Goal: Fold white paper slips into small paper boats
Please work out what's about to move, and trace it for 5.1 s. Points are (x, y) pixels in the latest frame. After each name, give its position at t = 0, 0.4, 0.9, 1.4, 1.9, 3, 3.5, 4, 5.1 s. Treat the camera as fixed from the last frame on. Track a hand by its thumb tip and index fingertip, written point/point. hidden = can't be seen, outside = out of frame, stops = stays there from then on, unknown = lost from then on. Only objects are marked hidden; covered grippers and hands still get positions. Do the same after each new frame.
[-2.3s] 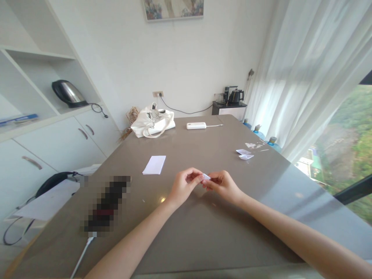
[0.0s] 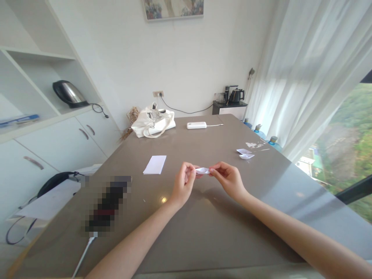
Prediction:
small white folded paper boat: (202, 171) (200, 176) stops
left hand: (197, 169)/(196, 170) (205, 178)/(204, 175) (203, 181)/(202, 182) (202, 181)/(202, 180) (202, 179)/(201, 176) (203, 178)/(200, 184) (204, 179)/(201, 185) (202, 178)/(202, 182) (201, 177)/(202, 177)
right hand: (210, 170)/(210, 171) (207, 174)/(207, 175) (205, 176)/(206, 177) (206, 175)/(206, 178) (203, 180)/(201, 178) (202, 179)/(202, 183) (203, 177)/(203, 180) (201, 180)/(203, 184) (203, 176)/(202, 178)

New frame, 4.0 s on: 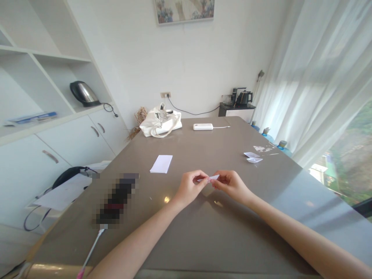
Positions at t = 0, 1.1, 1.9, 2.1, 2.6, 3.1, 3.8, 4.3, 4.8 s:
right hand: (211, 181)/(212, 185) (212, 177)/(211, 179) (212, 178)/(214, 177) (212, 179)/(213, 177) (212, 179)/(214, 176) (212, 180)/(215, 176) (215, 178)/(217, 174) (214, 185)/(215, 181) (214, 185)/(214, 183)

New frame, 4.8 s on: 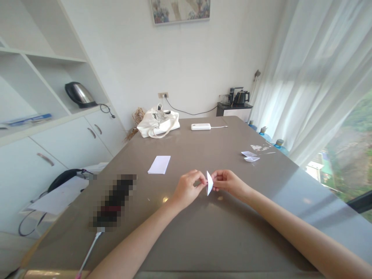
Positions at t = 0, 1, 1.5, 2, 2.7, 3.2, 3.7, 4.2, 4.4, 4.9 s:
small white folded paper boat: (209, 183) (207, 182) (205, 178) (206, 178) (207, 181) (206, 178) (206, 177) (207, 174) stops
left hand: (206, 182)/(204, 186) (206, 181)/(207, 180) (205, 179)/(204, 181) (204, 174)/(204, 178) (206, 178)/(204, 182) (202, 171)/(204, 174) (204, 173)/(205, 174) (201, 169)/(204, 172) (206, 174)/(205, 172) (206, 176)/(204, 174)
right hand: (210, 185)/(211, 183) (210, 181)/(208, 181) (206, 187)/(209, 180) (209, 178)/(210, 178) (208, 179)/(212, 182) (210, 176)/(213, 180) stops

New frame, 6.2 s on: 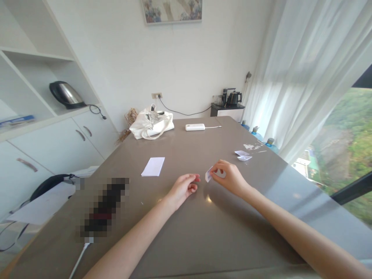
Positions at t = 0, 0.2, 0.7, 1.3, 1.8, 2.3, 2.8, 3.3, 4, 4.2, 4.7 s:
small white folded paper boat: (209, 175) (237, 158) (245, 163) stops
white paper slip: hidden hidden hidden hidden hidden (155, 165) (156, 166) (155, 169) (155, 169) (156, 168) (173, 160)
left hand: (197, 176)/(199, 177) (195, 177)/(198, 177) (196, 179)/(198, 178) (182, 172)/(182, 170) (161, 169)/(154, 170) (153, 169)/(155, 171) (162, 170)/(156, 169) (159, 171)/(154, 171) (154, 167)/(153, 168) (154, 166)/(153, 170) (165, 156)/(166, 160)
right hand: (213, 172)/(212, 174) (239, 158)/(239, 160) (248, 161)/(250, 161) (248, 155)/(250, 157) (234, 160)/(234, 163) (233, 161)/(233, 164) (234, 161)/(234, 163) (234, 162)/(233, 164) (234, 162)/(233, 164) (234, 162)/(233, 163) (217, 168)/(216, 168)

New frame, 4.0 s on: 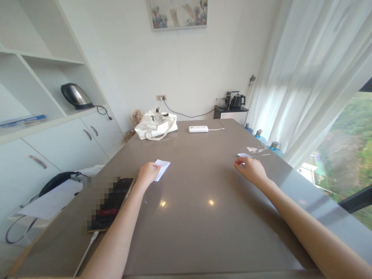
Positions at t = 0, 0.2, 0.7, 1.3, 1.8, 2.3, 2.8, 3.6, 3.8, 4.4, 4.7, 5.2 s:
white paper slip: (160, 168) (161, 167) (178, 160) (206, 175) (206, 181) (206, 182) (206, 182) (209, 185) (210, 188) (206, 182) (207, 187) (213, 178)
left hand: (159, 166)/(157, 168) (158, 165)/(158, 169) (170, 156)/(171, 159) (202, 173)/(200, 176) (199, 171)/(203, 172) (206, 177)/(206, 178) (205, 177)/(205, 178) (209, 180)/(209, 182) (209, 178)/(208, 184) (203, 174)/(204, 179) (206, 177)/(206, 182) (196, 171)/(196, 175)
right hand: (237, 164)/(236, 165) (237, 164)/(236, 165) (220, 168)/(220, 169) (211, 175)/(212, 176) (213, 175)/(210, 177) (209, 176)/(212, 182) (209, 181)/(210, 180) (209, 177)/(209, 182) (208, 178)/(208, 183) (212, 173)/(211, 177) (210, 176)/(210, 181) (216, 170)/(216, 174)

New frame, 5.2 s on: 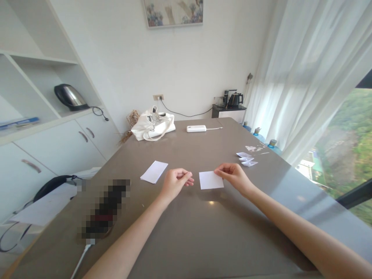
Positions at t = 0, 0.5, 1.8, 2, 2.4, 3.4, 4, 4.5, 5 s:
white paper slip: (211, 180) (206, 182) (211, 178) (210, 183) (209, 187) (208, 187) stops
left hand: (194, 173)/(193, 178) (200, 177)/(199, 183) (200, 177)/(205, 175) (203, 182)/(206, 181) (205, 181)/(202, 184) stops
right hand: (214, 171)/(215, 175) (211, 173)/(213, 180) (212, 174)/(210, 176) (211, 177)/(209, 180) (207, 185)/(206, 190) (207, 179)/(207, 184) (207, 179)/(208, 183) (208, 178)/(204, 179) (208, 179)/(205, 181)

